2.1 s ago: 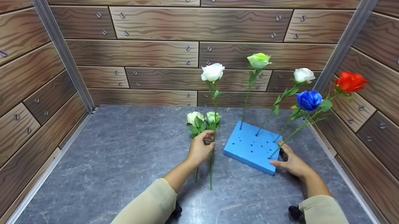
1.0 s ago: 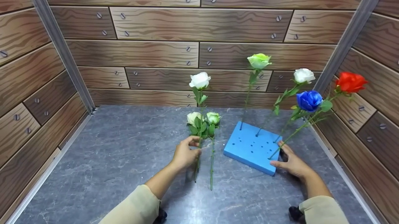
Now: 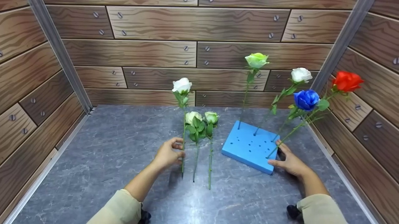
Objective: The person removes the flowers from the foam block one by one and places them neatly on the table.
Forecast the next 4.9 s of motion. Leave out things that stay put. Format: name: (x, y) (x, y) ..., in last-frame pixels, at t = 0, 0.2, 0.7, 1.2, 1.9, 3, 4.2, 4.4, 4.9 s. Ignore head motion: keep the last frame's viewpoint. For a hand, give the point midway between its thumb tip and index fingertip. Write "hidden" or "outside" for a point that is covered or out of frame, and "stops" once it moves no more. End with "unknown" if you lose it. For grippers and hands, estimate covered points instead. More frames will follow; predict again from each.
white rose: (185, 121) (184, 122) (177, 127) (173, 133) (175, 143) stops
left hand: (191, 150) (188, 152) (184, 157) (180, 160) (180, 167) (180, 166) (203, 153) (212, 155) (231, 156)

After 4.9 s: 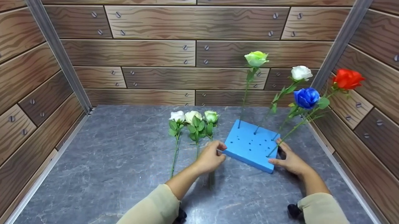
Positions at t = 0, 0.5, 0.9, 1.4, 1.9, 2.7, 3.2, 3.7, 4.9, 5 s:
red rose: (310, 114) (310, 114) (310, 114) (310, 114) (310, 114) (313, 120) (314, 124) (304, 120) (277, 109) (275, 109)
left hand: (231, 155) (250, 158) (262, 159) (268, 156) (277, 152) (279, 154) (281, 155) (279, 154) (275, 148) (275, 147)

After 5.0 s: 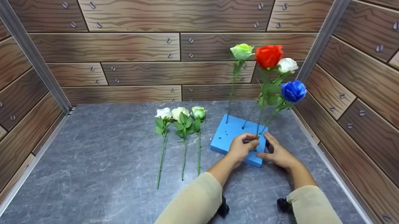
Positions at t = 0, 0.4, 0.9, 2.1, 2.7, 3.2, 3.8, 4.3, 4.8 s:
red rose: (262, 103) (258, 103) (258, 98) (238, 96) (230, 96) (223, 96) (212, 99) (201, 101) (194, 104)
left hand: (263, 141) (261, 140) (260, 139) (242, 138) (235, 139) (228, 139) (219, 139) (210, 140) (203, 141)

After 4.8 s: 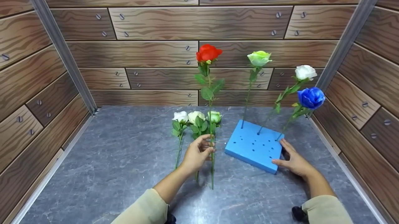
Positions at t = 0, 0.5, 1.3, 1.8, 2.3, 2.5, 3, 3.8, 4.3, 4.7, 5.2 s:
red rose: (210, 108) (205, 110) (192, 113) (181, 118) (173, 124) (170, 126) (164, 135) (160, 142) stops
left hand: (218, 145) (212, 147) (199, 149) (188, 152) (178, 156) (175, 156) (168, 163) (163, 168) (162, 172) stops

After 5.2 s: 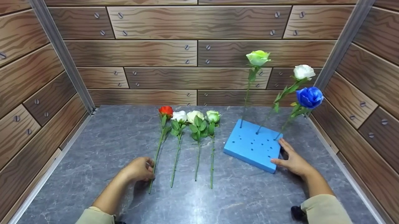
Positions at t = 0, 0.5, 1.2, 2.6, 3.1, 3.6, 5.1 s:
left hand: (161, 174) (161, 169) (177, 154) (236, 148) (252, 153) (254, 145) (246, 130)

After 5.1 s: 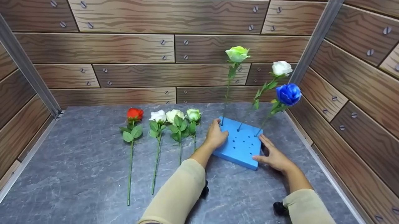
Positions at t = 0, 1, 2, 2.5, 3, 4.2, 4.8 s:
large lime-green rose: (229, 85) (229, 90) (222, 101) (222, 103) (224, 104) (210, 96) (202, 91)

